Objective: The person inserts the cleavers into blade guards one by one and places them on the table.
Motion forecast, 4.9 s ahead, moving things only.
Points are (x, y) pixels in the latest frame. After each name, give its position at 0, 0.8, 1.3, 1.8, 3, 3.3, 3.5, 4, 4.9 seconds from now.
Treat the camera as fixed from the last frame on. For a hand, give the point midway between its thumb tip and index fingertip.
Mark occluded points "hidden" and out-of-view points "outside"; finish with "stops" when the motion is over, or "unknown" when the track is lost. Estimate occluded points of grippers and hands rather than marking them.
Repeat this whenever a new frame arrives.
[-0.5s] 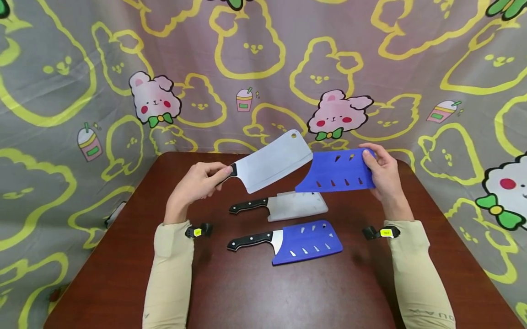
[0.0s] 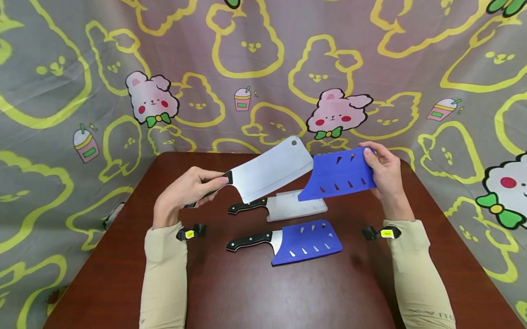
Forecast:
black-handled steel cleaver: (255, 176) (261, 198) (265, 196) (279, 197) (280, 196) (283, 194) (281, 189) (275, 185) hidden
blue plastic blade guard: (340, 174) (345, 182) (348, 177) (354, 179) (304, 192) (305, 193) (302, 188) (292, 184) hidden
left hand: (226, 187) (230, 205) (237, 206) (252, 203) (260, 201) (254, 198) (249, 191) (243, 188) unknown
right hand: (363, 148) (365, 150) (373, 147) (377, 148) (322, 164) (322, 166) (322, 169) (315, 179) unknown

